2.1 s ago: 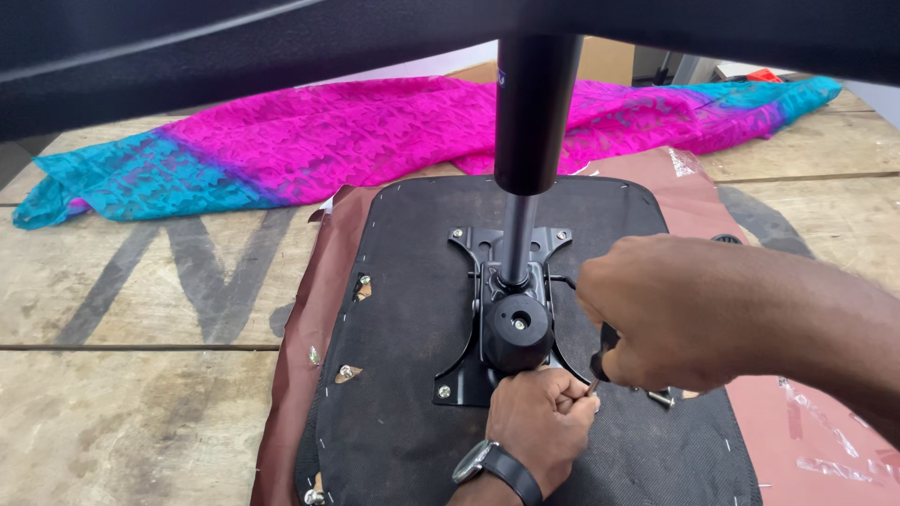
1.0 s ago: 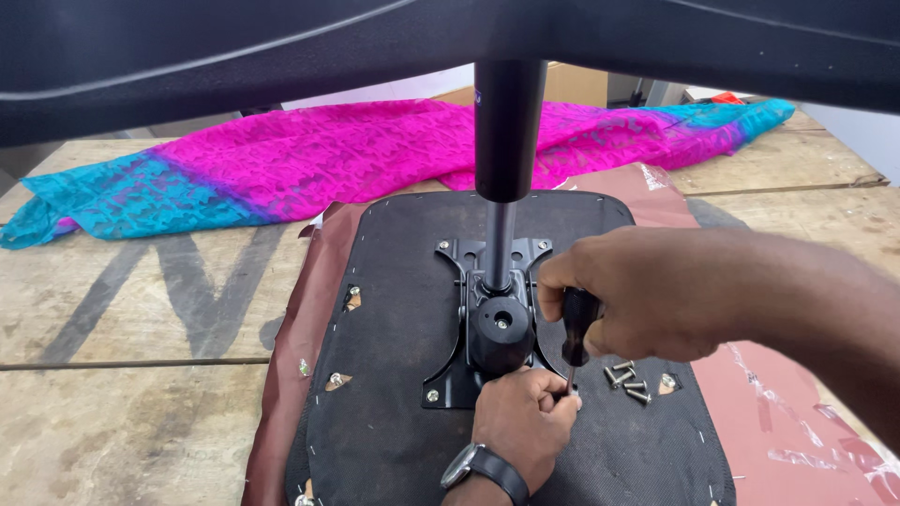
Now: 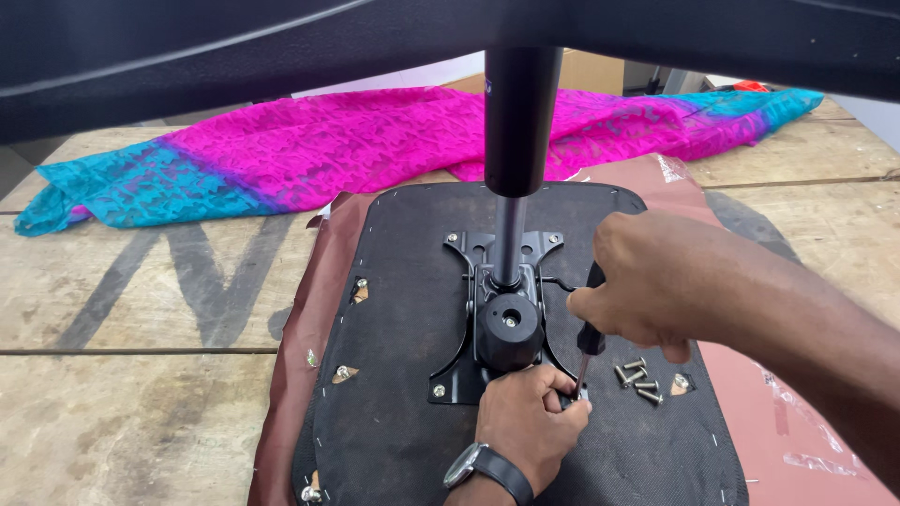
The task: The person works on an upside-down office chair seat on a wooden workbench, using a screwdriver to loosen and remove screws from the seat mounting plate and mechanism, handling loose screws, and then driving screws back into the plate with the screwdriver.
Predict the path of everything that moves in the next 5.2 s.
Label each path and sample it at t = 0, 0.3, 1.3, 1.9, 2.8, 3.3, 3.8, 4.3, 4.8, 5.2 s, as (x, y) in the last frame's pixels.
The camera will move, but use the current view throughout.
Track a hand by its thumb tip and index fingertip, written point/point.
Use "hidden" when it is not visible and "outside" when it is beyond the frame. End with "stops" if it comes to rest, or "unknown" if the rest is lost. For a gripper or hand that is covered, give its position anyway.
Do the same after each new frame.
black-handled screwdriver: (591, 335) (585, 338) (586, 317) (589, 331) (581, 321) (585, 331) (575, 324) (571, 335) (582, 336) (604, 317)
left hand: (583, 407)/(570, 399) (581, 400)/(569, 403) (576, 408)/(571, 389) (581, 394)/(571, 400) (578, 406)/(572, 386) (586, 405)/(570, 390) (582, 394)/(572, 398) (598, 404)/(568, 369) (593, 365)/(581, 375) (595, 371)/(586, 379)
right hand: (588, 305)/(654, 334) (578, 300)/(649, 344) (570, 281)/(623, 271) (569, 305)/(587, 280) (572, 297)/(618, 276) (574, 285)/(628, 284) (558, 320)/(560, 276) (573, 334)/(575, 300) (584, 333)/(597, 303) (586, 307)/(648, 298)

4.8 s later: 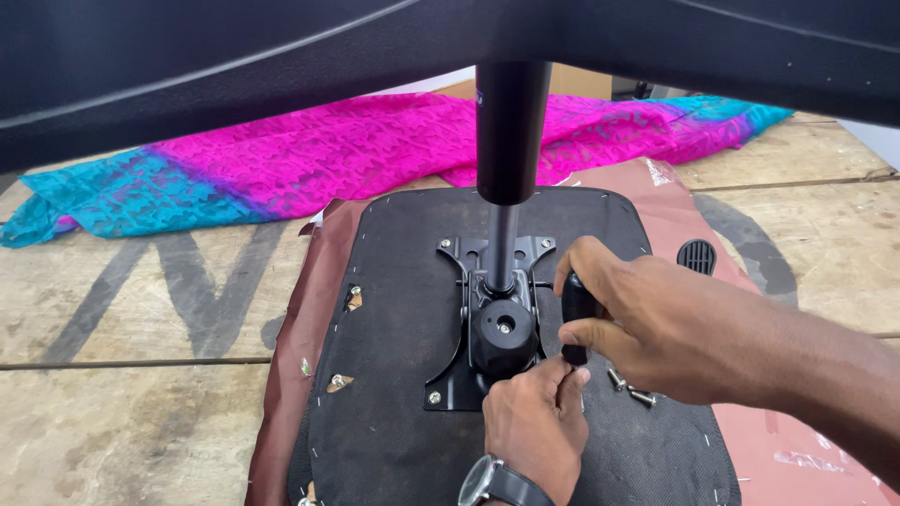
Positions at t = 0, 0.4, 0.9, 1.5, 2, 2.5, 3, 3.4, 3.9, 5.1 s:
black-handled screwdriver: (575, 337) (596, 318) (592, 325) (572, 310) (576, 308) (585, 309) (583, 319) (585, 328) (573, 313) (598, 328)
left hand: (585, 366)/(574, 375) (588, 371)/(579, 380) (587, 369)/(573, 377) (592, 352)/(568, 326) (588, 348)/(579, 345) (593, 351)/(585, 354) (603, 347)/(590, 346) (604, 354)/(589, 358) (588, 354)/(571, 365) (603, 360)/(584, 333)
right hand: (577, 334)/(590, 304) (579, 308)/(639, 300) (584, 337)/(580, 286) (552, 326)/(584, 287) (563, 320)/(599, 290) (575, 312)/(624, 297) (578, 304)/(629, 340) (581, 299)/(631, 341) (560, 321)/(602, 304) (587, 304)/(647, 336)

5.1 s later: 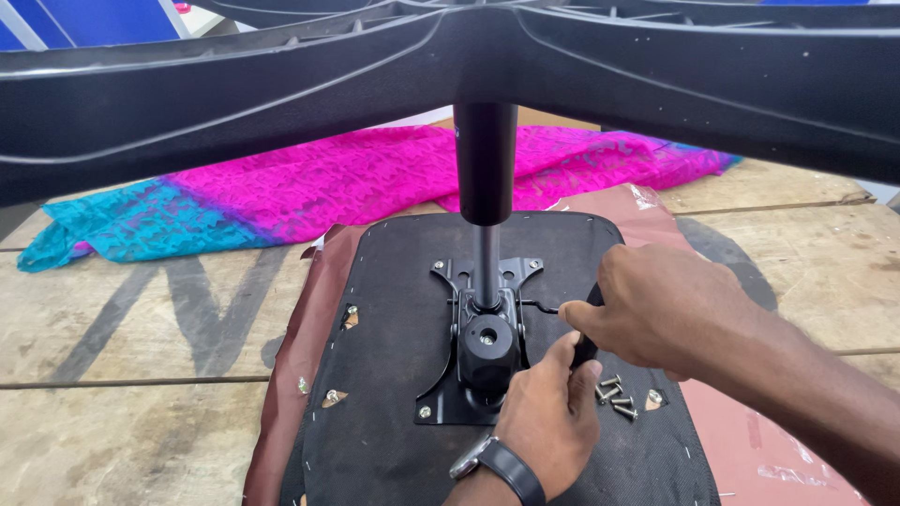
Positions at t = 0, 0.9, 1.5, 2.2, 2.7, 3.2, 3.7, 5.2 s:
black-handled screwdriver: (586, 337) (562, 326) (561, 318) (610, 348) (610, 347) (614, 413) (588, 410) (585, 388)
left hand: (594, 369)/(576, 345) (577, 356)/(564, 335) (576, 360)/(568, 355) (571, 421)/(569, 412) (577, 417)/(560, 419) (560, 425)/(550, 424) (478, 399)/(463, 377) (466, 375)/(459, 364)
right hand: (576, 315)/(632, 345) (554, 340)/(589, 311) (555, 325)/(600, 312) (600, 329)/(654, 338) (578, 362)/(625, 389) (580, 378)/(630, 375) (563, 378)/(581, 359) (568, 365)/(563, 373)

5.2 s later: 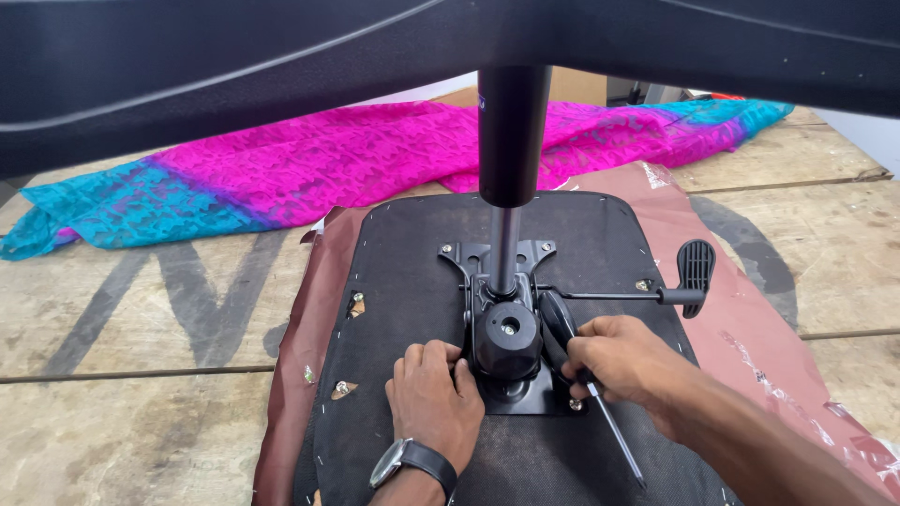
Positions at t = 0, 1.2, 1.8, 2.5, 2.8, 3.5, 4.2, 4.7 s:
black-handled screwdriver: (586, 377) (562, 248) (552, 230) (543, 234) (543, 233) (539, 229) (525, 227) (519, 228)
left hand: (464, 364)/(457, 353) (529, 352)/(489, 294) (523, 338)/(490, 291) (531, 347)/(498, 290) (532, 345)/(499, 290) (523, 326)/(516, 297) (527, 320)/(512, 305) (490, 314)/(500, 282)
right hand: (569, 353)/(564, 361) (553, 234)/(577, 242) (543, 213)/(559, 202) (526, 225)/(547, 206) (528, 227)/(551, 206) (530, 253)/(554, 150) (501, 234)/(490, 120) (521, 177)/(503, 116)

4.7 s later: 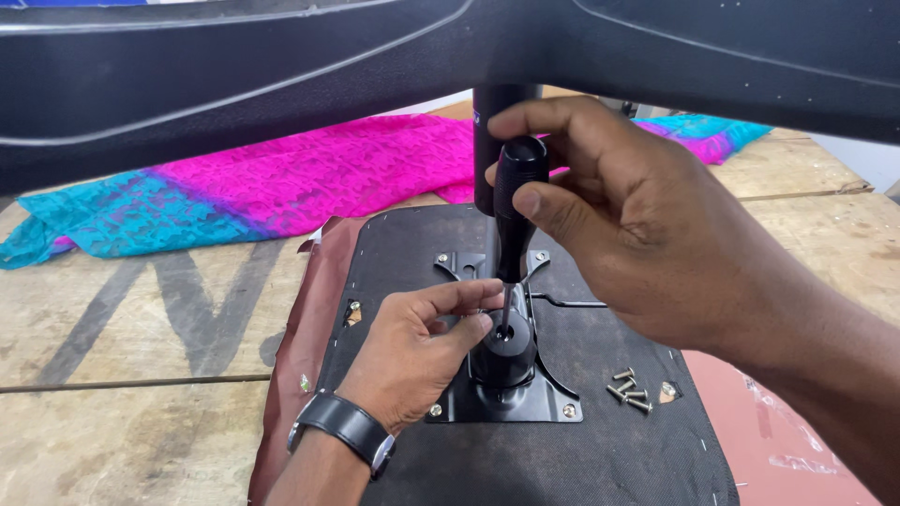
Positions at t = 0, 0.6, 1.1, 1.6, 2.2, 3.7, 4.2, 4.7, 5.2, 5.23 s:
left hand: (486, 324)/(496, 291) (505, 322)/(495, 312) (545, 272)/(532, 232) (536, 272)/(551, 246) (533, 277)/(529, 250) (558, 261)/(555, 244) (544, 260)/(549, 239) (537, 265)/(549, 236) (541, 265)/(545, 237) (544, 268)/(539, 237)
right hand: (517, 193)/(499, 133) (523, 188)/(512, 134) (573, 147)/(498, 162) (559, 146)/(513, 147) (538, 164)/(490, 180) (533, 184)/(498, 175) (536, 188)/(498, 166) (525, 192)/(486, 188) (539, 191)/(495, 178) (536, 194)/(496, 180)

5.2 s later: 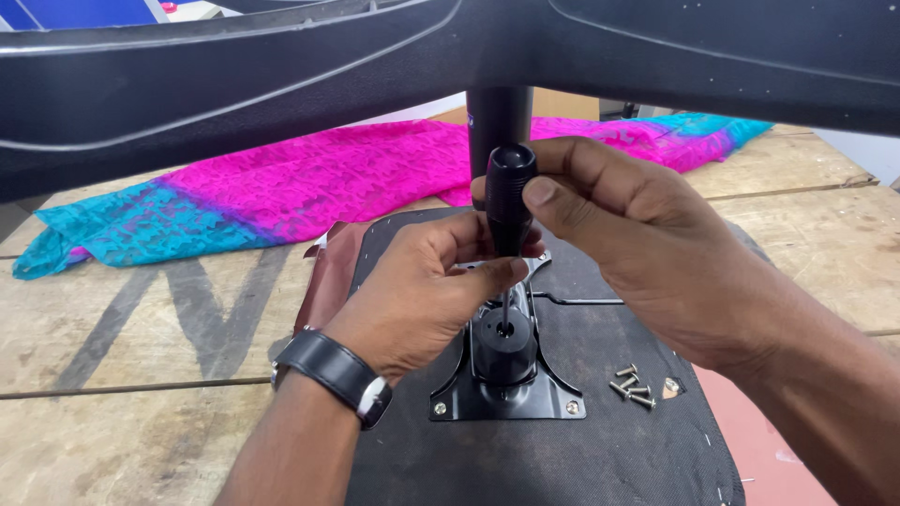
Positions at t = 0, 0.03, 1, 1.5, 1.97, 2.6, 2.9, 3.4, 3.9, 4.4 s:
black-handled screwdriver: (508, 236) (510, 236) (507, 240) (513, 249) (512, 248) (525, 248) (529, 244) (523, 241) (527, 237) (521, 241)
left hand: (541, 262)/(545, 235) (544, 265)/(539, 236) (528, 276)/(544, 239) (531, 295)/(545, 255) (536, 317)/(503, 264) (530, 378)/(517, 303) (531, 373)/(508, 305) (538, 364)/(520, 342) (542, 369)/(507, 313) (549, 334)/(541, 281)
right hand: (536, 189)/(494, 178) (533, 192)/(495, 181) (520, 198)/(488, 181) (511, 228)/(484, 186) (506, 234)/(494, 216) (509, 227)/(520, 211) (518, 220)/(523, 212) (524, 214)/(515, 200) (526, 215)/(518, 216) (516, 219)/(522, 153)

